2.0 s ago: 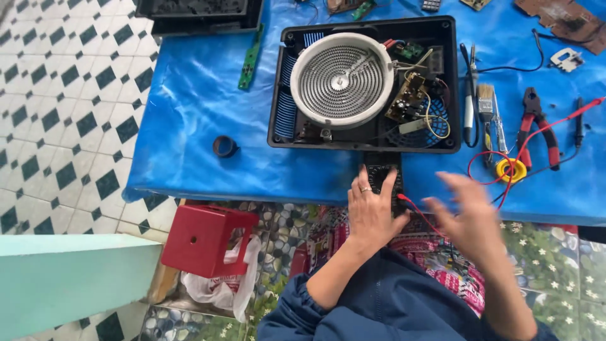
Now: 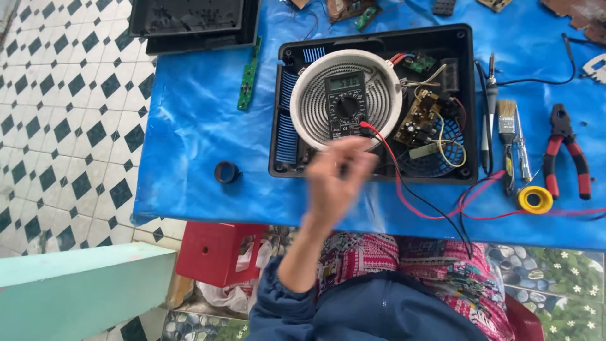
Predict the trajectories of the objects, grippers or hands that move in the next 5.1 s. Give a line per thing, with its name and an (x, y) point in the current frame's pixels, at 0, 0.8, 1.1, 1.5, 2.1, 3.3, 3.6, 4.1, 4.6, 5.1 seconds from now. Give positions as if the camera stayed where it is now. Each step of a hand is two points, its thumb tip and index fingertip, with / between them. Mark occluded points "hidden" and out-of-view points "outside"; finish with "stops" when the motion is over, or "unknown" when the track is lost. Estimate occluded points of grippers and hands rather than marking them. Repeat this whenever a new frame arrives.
red test probe: hidden (472, 127) (458, 124) (455, 107) (453, 110) (444, 116) (439, 118) (436, 115) (432, 116) (448, 114)
black test probe: (345, 169) (391, 140) (412, 144) (413, 111) (410, 116) (404, 119) (403, 120) (404, 119) (405, 119) (407, 129)
left hand: (372, 160)/(367, 146) (397, 148)/(389, 130) (410, 158)/(409, 139) (405, 128)/(410, 117) (402, 137)/(404, 133) (402, 136)/(403, 134) (402, 136)/(402, 131) (397, 135)/(400, 129) (397, 131)/(399, 128) (404, 138)/(401, 134)

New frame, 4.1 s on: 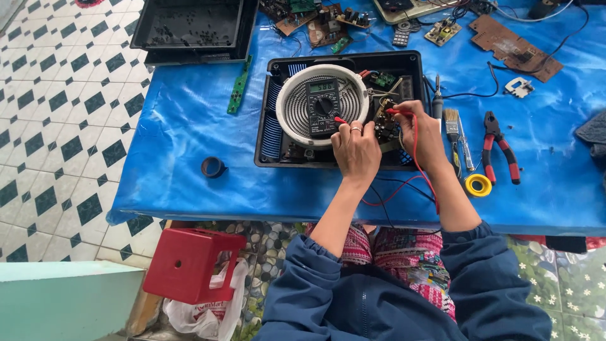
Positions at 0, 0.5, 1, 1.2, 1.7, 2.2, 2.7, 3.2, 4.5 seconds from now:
right hand: (395, 114)/(398, 110) (390, 116)/(391, 113) (403, 108)/(407, 109) (408, 107)/(413, 108) (394, 113)/(402, 112) (397, 111)/(401, 110) (399, 111)/(403, 111) (406, 106)/(410, 109) (406, 106)/(409, 109)

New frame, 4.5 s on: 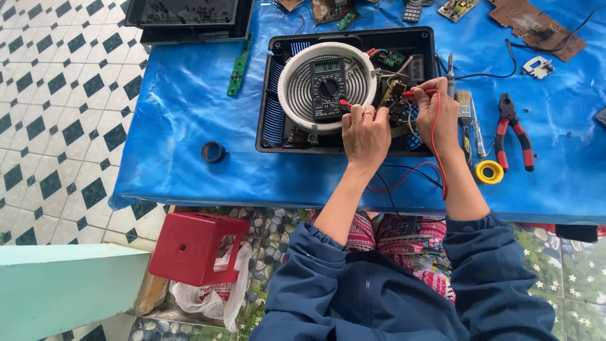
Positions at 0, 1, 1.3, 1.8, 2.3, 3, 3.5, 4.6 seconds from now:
right hand: (417, 87)/(420, 90) (406, 92)/(412, 94) stops

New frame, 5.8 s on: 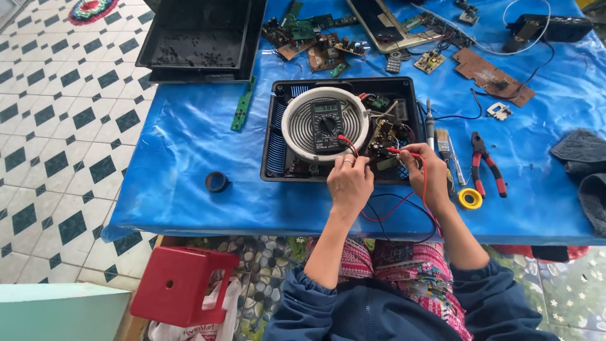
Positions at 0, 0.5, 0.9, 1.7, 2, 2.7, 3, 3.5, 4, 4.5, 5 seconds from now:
red test probe: (403, 152) (400, 156) (399, 158) (393, 169) (391, 167) (390, 167) (389, 168) (391, 167) (394, 161) (399, 146) (396, 150)
right hand: (400, 153)/(401, 151) (393, 159)/(400, 157) (391, 159)/(397, 157) (388, 171)/(392, 167) (387, 169)/(389, 166) (387, 170)/(390, 167) (387, 170)/(391, 168) (389, 170)/(395, 168) (389, 161)/(394, 161) (396, 144)/(402, 148) (390, 148)/(397, 151)

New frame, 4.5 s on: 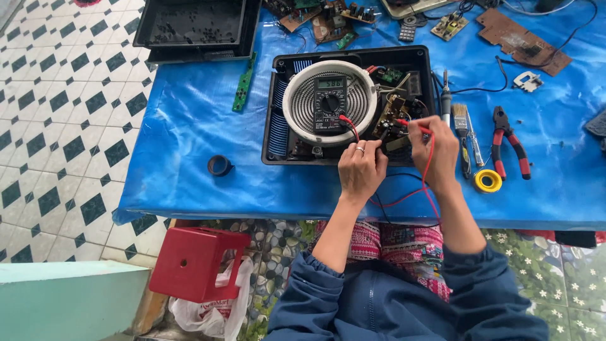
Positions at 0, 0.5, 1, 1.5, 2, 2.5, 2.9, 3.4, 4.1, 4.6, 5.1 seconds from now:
black test probe: (383, 138) (383, 138) (383, 138) (383, 138) (384, 138) (383, 142) (381, 129) (383, 122) (386, 122) (388, 117) (388, 122)
left hand: (377, 149)/(379, 145) (377, 149)/(379, 145) (378, 149)/(380, 146) (378, 149)/(380, 145) (378, 149)/(380, 144) (379, 150)/(380, 145) (378, 143)/(381, 133) (380, 134)/(382, 128) (383, 131)/(383, 128) (387, 126)/(384, 123) (380, 132)/(379, 128)
right hand: (407, 124)/(414, 128) (401, 127)/(409, 131) (402, 128)/(409, 130) (401, 129)/(409, 132) (402, 132)/(407, 134) (401, 136)/(405, 136) (400, 139)/(406, 138) (401, 142)/(406, 141) (400, 139)/(406, 136) (407, 138)/(413, 135) (406, 122)/(411, 118)

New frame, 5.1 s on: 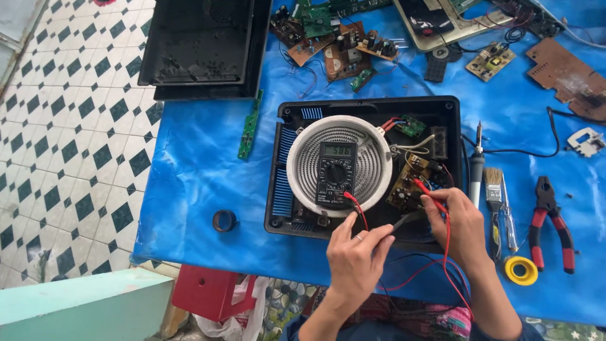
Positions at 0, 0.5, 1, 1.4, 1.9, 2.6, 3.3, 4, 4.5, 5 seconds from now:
black test probe: (401, 223) (400, 193) (407, 190) (404, 186) (409, 196) stops
left hand: (390, 235)/(390, 227) (404, 203)/(406, 195) (404, 195)/(405, 192) (403, 196)/(404, 194) (403, 200)/(404, 197) stops

